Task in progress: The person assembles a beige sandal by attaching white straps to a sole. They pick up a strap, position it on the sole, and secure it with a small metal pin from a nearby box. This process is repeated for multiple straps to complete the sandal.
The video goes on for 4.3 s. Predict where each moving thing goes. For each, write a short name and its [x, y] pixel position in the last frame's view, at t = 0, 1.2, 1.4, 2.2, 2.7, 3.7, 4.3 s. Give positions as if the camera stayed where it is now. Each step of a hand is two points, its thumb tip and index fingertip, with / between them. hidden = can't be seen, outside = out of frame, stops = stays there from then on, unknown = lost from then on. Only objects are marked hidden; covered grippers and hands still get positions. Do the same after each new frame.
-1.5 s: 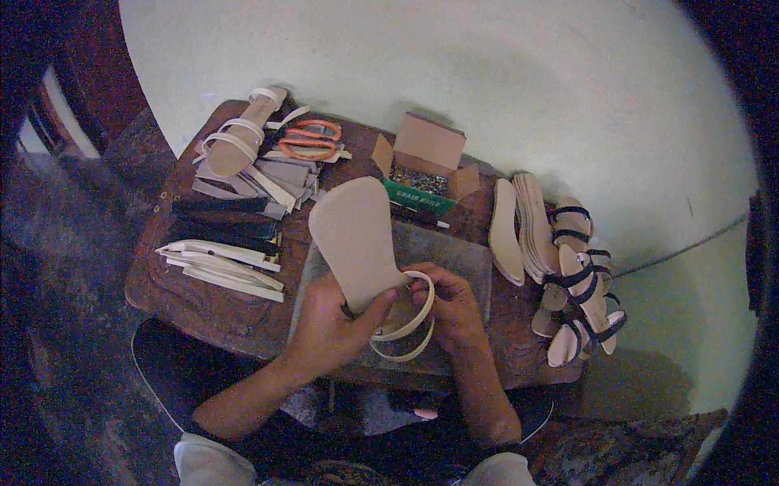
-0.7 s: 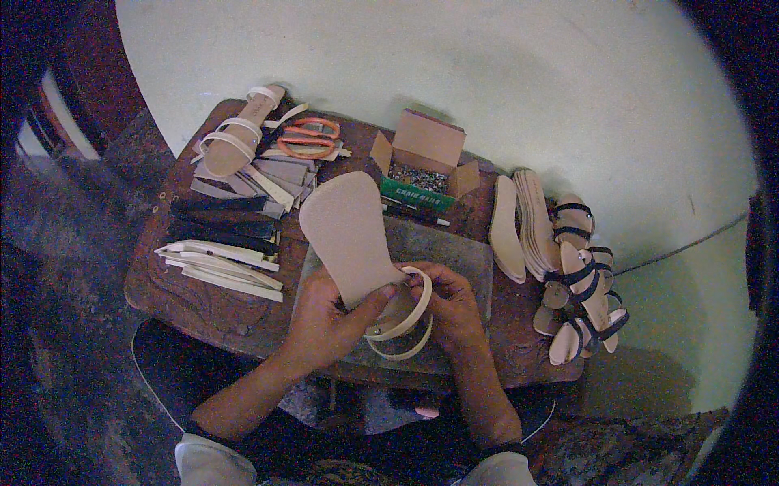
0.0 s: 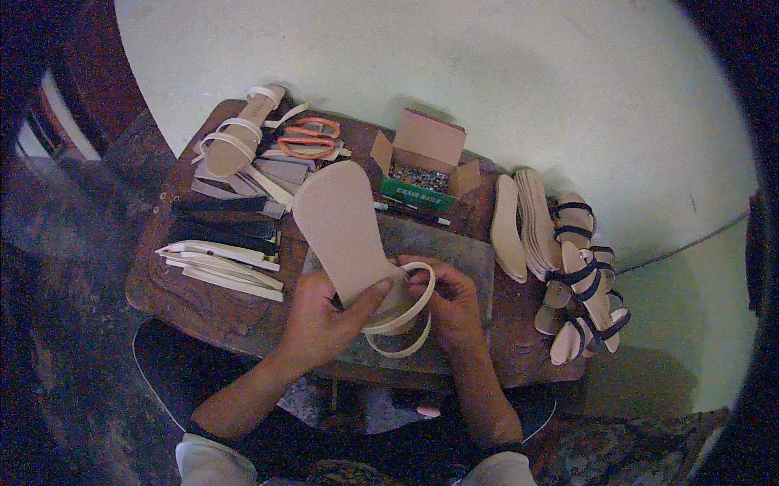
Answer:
beige sandal with white straps: [362, 261] [361, 262] [361, 261] [361, 270] [360, 274] [365, 283] [357, 268]

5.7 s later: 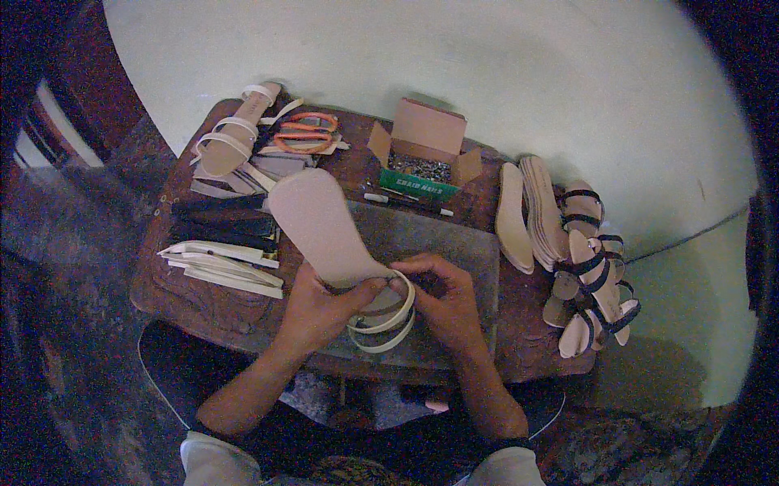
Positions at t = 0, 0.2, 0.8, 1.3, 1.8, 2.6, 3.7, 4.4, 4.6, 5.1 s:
beige sandal with white straps: [347, 261] [346, 262] [344, 262] [350, 256] [366, 249] [381, 252] [375, 255] stops
white strap: hidden hidden hidden hidden hidden hidden hidden [223, 227] [220, 225] [314, 266]
left hand: [378, 280]/[376, 265] [381, 280]/[377, 264] [380, 281]/[371, 268] [375, 282]/[375, 268] [369, 258]/[362, 244] [383, 298]/[384, 284] [230, 234]/[228, 234] [210, 227]/[207, 217] [201, 222]/[194, 207] [262, 234]/[273, 227]
right hand: [393, 287]/[395, 268] [395, 288]/[393, 268] [395, 289]/[390, 271] [391, 288]/[396, 269] [404, 276]/[410, 267] [411, 324]/[421, 289] [277, 327]/[278, 311] [240, 232]/[238, 223] [245, 233]/[244, 219] [386, 305]/[380, 289]

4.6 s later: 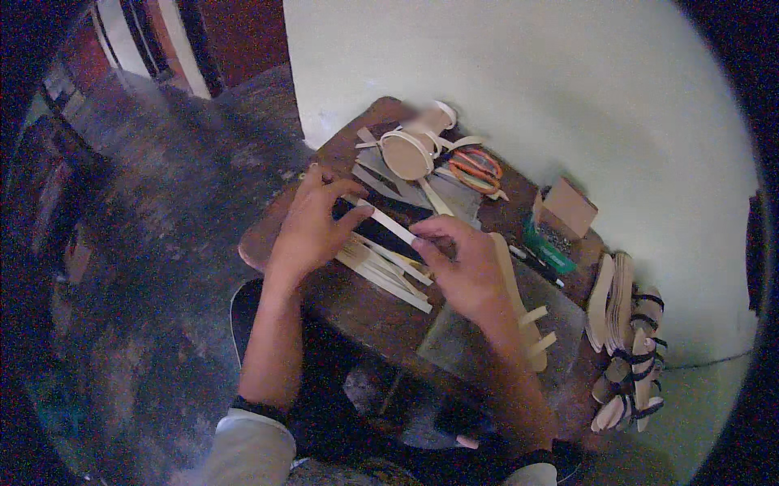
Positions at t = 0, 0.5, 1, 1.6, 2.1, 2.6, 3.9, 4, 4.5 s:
beige sandal with white straps: [519, 306] [519, 306] [501, 308] [516, 312] [538, 364] [532, 351] [533, 340] [532, 338] [531, 347]
white strap: [389, 224] [491, 303] [600, 325] [634, 357] [604, 286] [583, 275] [562, 256] [574, 256] [561, 258]
left hand: [364, 210]/[359, 191] [457, 258]/[461, 253] [497, 263]/[495, 236] [519, 259]/[501, 226] [534, 342]/[535, 306] [524, 331]/[523, 298] [523, 321]/[522, 310] [523, 320]/[521, 306] [522, 329]/[524, 313]
right hand: [421, 245]/[422, 230] [532, 352]/[530, 337] [601, 382]/[600, 367] [646, 362]/[646, 349] [635, 273]/[634, 259] [601, 264]/[601, 246] [539, 315]/[538, 295] [541, 313]/[540, 297] [533, 326]/[534, 301]

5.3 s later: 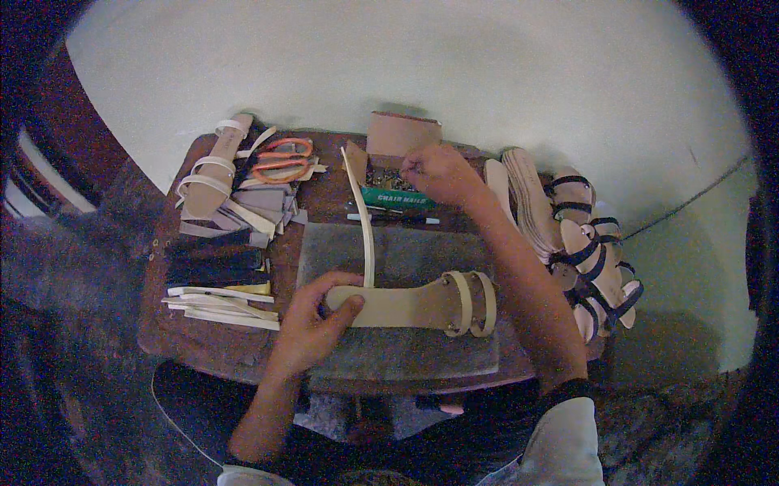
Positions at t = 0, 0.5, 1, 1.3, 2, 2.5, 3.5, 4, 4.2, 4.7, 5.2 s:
white strap: [364, 216] [366, 216] [361, 214] [364, 215] [376, 213] [372, 207] [380, 204] [385, 205] [386, 205] [396, 210] [407, 220]
small metal pin: hidden hidden hidden [397, 157] [372, 297] [373, 290] [371, 289] [371, 290] [371, 288] [370, 289] hidden
right hand: [407, 177]/[409, 170] [404, 176]/[402, 170] [398, 178]/[401, 166] [398, 172]/[399, 158] [380, 304]/[382, 296] [382, 297]/[386, 288] [379, 298]/[383, 290] [378, 297]/[384, 288] [378, 292]/[386, 276] [378, 294]/[385, 278] [378, 292]/[382, 284]

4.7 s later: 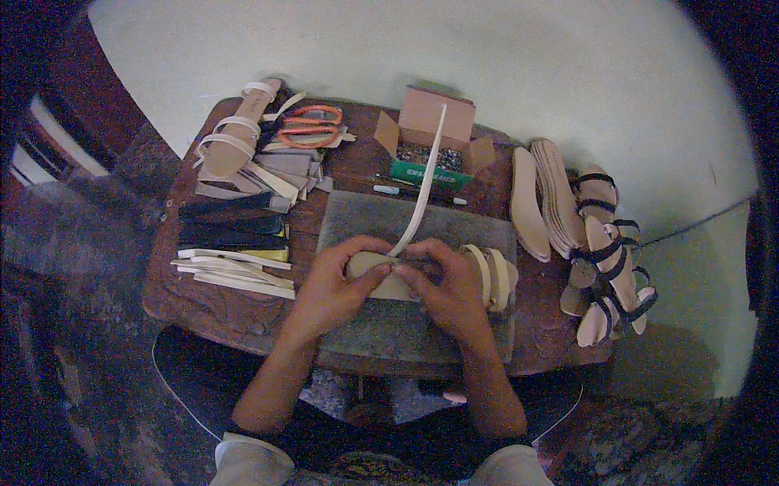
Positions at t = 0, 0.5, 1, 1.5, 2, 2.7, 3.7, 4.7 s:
white strap: [427, 185] [437, 196] [443, 208] [444, 200] [448, 190] [472, 205] [475, 201] [457, 180]
left hand: [387, 269]/[387, 250] [386, 272]/[383, 252] [383, 272]/[385, 253] [382, 272]/[383, 253] [393, 265]/[387, 253] [403, 277]/[397, 267] [400, 272]/[393, 264] [404, 270]/[394, 262]
right hand: [401, 270]/[409, 255] [400, 268]/[405, 260] [399, 268]/[403, 257] [395, 268]/[403, 252] [407, 265]/[414, 249] [416, 276]/[415, 258] [414, 269]/[417, 257] [414, 265]/[414, 252]

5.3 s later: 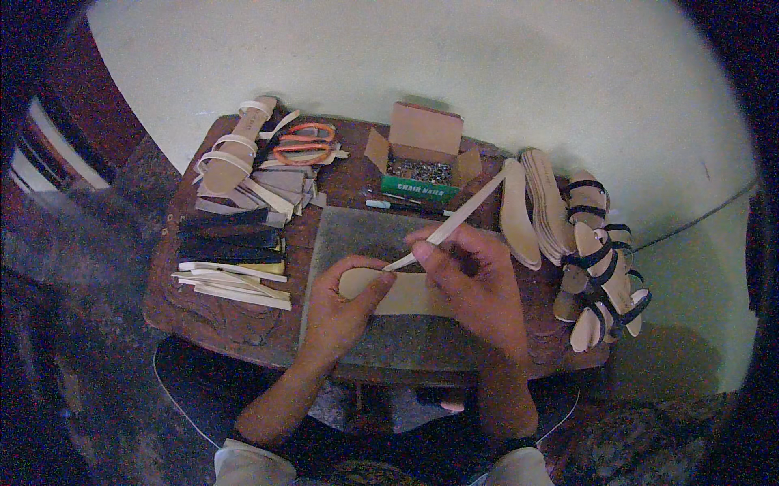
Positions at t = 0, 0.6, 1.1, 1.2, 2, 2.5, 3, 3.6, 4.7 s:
beige sandal with white straps: [416, 294] [408, 257] [402, 216] [412, 218] [416, 223] [400, 244] [369, 257] [378, 260] [360, 263]
white strap: [450, 225] [426, 288] [392, 292] [400, 292] [425, 309] [445, 326] [455, 313] [457, 308] [442, 305]
left hand: [389, 277]/[384, 269] [363, 258]/[355, 246] [370, 276]/[361, 236] [376, 281]/[365, 239] [395, 296]/[382, 259] [403, 304]/[402, 273] [405, 297]/[396, 282] [410, 299]/[400, 281] [413, 299]/[405, 282]
right hand: [419, 249]/[414, 236] [485, 322]/[449, 291] [421, 323]/[426, 302] [427, 317]/[434, 298] [428, 311]/[439, 298] [438, 310]/[455, 302] [445, 289]/[443, 282] [439, 293]/[442, 283] [428, 284]/[429, 281]

